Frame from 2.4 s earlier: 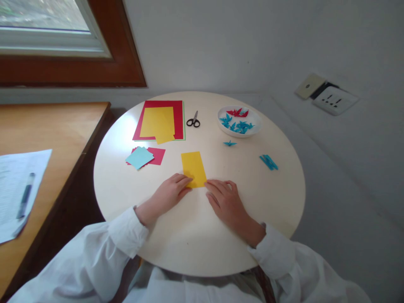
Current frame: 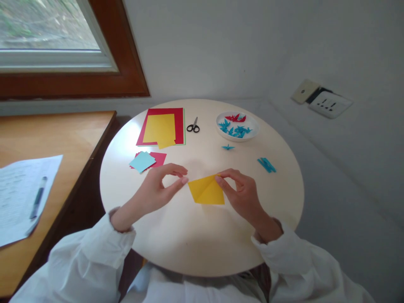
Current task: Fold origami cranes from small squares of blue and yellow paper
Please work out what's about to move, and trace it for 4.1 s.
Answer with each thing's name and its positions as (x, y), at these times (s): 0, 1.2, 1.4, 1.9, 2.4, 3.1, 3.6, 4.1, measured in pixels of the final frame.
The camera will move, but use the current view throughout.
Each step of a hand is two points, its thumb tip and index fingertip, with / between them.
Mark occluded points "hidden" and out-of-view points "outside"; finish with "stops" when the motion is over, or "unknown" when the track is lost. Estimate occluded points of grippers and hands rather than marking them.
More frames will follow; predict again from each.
yellow origami paper square: (207, 190) (196, 178) (198, 180) (223, 188) (228, 191) stops
left hand: (185, 177)/(185, 177) (185, 175)/(188, 178) (188, 181)/(192, 177) (199, 201)/(210, 188) (201, 200)/(204, 195) (213, 199)/(217, 191) stops
right hand: (217, 177)/(215, 181) (198, 189)/(198, 178) (200, 178)/(199, 184) (227, 183)/(224, 184) (236, 182)/(229, 177) (238, 178)/(231, 172) (239, 180)/(229, 174) (239, 182)/(228, 177)

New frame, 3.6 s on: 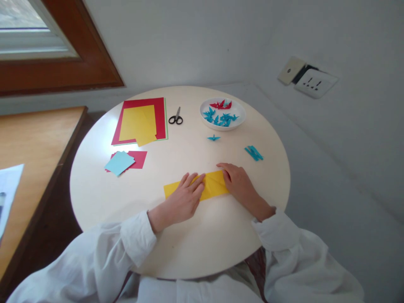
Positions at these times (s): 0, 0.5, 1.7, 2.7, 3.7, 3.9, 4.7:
yellow origami paper square: (215, 183) (215, 184) (220, 183) (227, 181) (229, 178) (229, 178) (205, 162)
yellow paper strip: hidden hidden (188, 188) (188, 188) (164, 147) (135, 116) (133, 132)
left hand: (197, 197)/(205, 188) (198, 197)/(205, 188) (202, 198)/(206, 188) (203, 199)/(206, 188) (167, 149)/(167, 143) (144, 117)/(143, 112) (184, 155)/(186, 140)
right hand: (226, 172)/(216, 167) (226, 174)/(216, 170) (230, 180)/(226, 168) (236, 184)/(233, 170) (237, 180)/(239, 169) (236, 180)/(238, 169) (214, 165)/(208, 165)

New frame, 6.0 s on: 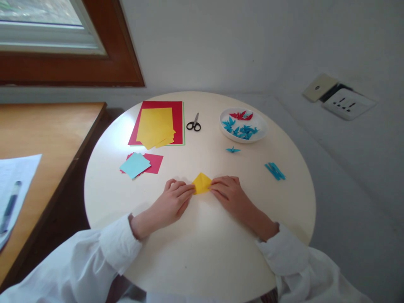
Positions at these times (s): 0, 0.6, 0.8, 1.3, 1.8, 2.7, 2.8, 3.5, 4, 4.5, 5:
left hand: (190, 198)/(198, 192) (188, 198)/(200, 188) (187, 198)/(200, 187) (188, 197)/(199, 187) (189, 197)/(199, 186) (192, 200)/(203, 188) stops
right hand: (212, 188)/(209, 191) (210, 180)/(210, 185) (210, 180)/(210, 185) (209, 178)/(209, 185) (209, 179)/(210, 184) (209, 178)/(210, 184) (209, 178)/(210, 184) (208, 179)/(210, 184) (207, 179)/(209, 184) (207, 178)/(209, 184) (213, 179)/(215, 178)

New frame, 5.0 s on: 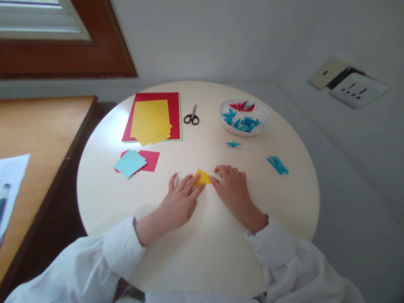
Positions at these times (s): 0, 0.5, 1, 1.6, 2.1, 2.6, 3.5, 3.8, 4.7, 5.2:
left hand: (194, 198)/(204, 186) (193, 198)/(204, 186) (185, 199)/(196, 188) (180, 202)/(190, 190) (181, 202)/(190, 189) (179, 193)/(185, 183) (191, 174)/(195, 172) (185, 181)/(196, 174) (197, 176)/(193, 174) (198, 174)/(194, 177)
right hand: (213, 176)/(215, 174) (221, 188)/(210, 180) (210, 195)/(202, 187) (213, 193)/(206, 186) (204, 181)/(202, 163) (203, 187)/(194, 183) (211, 180)/(205, 181) (212, 178)/(207, 178) (200, 180)/(210, 171) (197, 182)/(205, 172)

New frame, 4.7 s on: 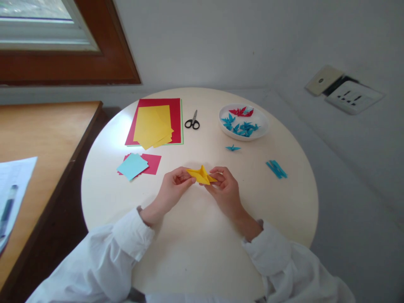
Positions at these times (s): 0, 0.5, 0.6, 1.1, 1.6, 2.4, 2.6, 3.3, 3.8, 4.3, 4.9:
left hand: (198, 179)/(194, 177) (198, 177)/(195, 180) (197, 176)/(194, 178) (200, 179)/(194, 179) (201, 182)/(194, 180) (201, 183)/(191, 179) (201, 183)/(191, 179) (202, 185)/(190, 184) (205, 186)/(201, 188) (205, 187)/(202, 188) (199, 178)/(196, 180)

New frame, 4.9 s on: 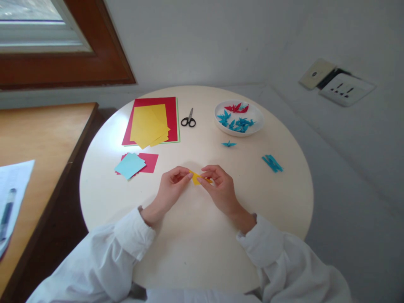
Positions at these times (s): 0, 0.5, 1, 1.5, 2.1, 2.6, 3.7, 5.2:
left hand: (195, 174)/(192, 176) (192, 171)/(190, 174) (200, 181)/(197, 182) (199, 181)/(197, 184) (200, 181)/(196, 185) (197, 178)/(193, 182) (193, 174)/(192, 176) (193, 174)/(192, 178)
right hand: (197, 178)/(201, 170) (197, 180)/(201, 171) (201, 176)/(206, 168) (198, 178)/(203, 168) (197, 180)/(201, 169) (200, 176)/(205, 167) (199, 176)/(200, 177) (204, 173)/(204, 176)

